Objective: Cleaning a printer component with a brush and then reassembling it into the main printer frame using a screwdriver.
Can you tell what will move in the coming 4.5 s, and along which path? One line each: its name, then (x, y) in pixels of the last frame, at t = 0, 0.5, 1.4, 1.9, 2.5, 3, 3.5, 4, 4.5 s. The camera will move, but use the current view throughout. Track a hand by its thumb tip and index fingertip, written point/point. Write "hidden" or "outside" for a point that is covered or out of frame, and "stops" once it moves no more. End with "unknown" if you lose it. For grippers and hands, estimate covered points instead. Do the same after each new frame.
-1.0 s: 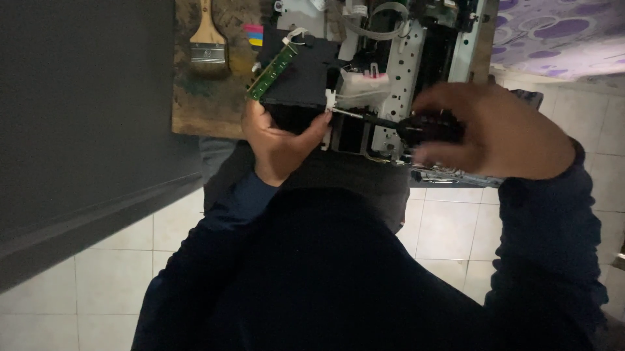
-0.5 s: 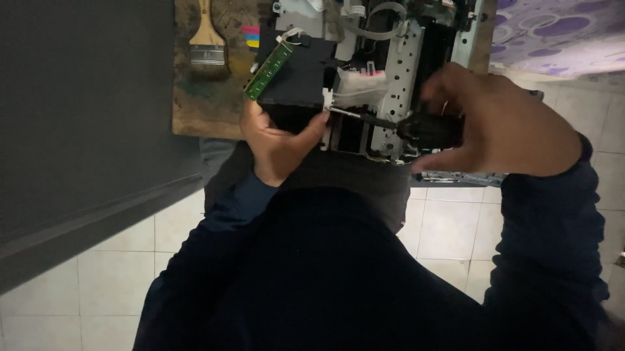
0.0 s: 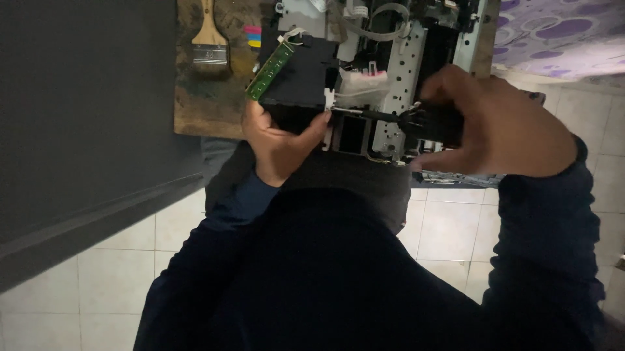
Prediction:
right hand: (422, 161)/(425, 106) (422, 165)/(426, 115) (422, 157)/(420, 105) (424, 167)/(423, 122) (424, 153)/(419, 113) (424, 146)/(425, 113) (423, 140)/(425, 109) (424, 136)/(428, 116) (424, 141)/(425, 116)

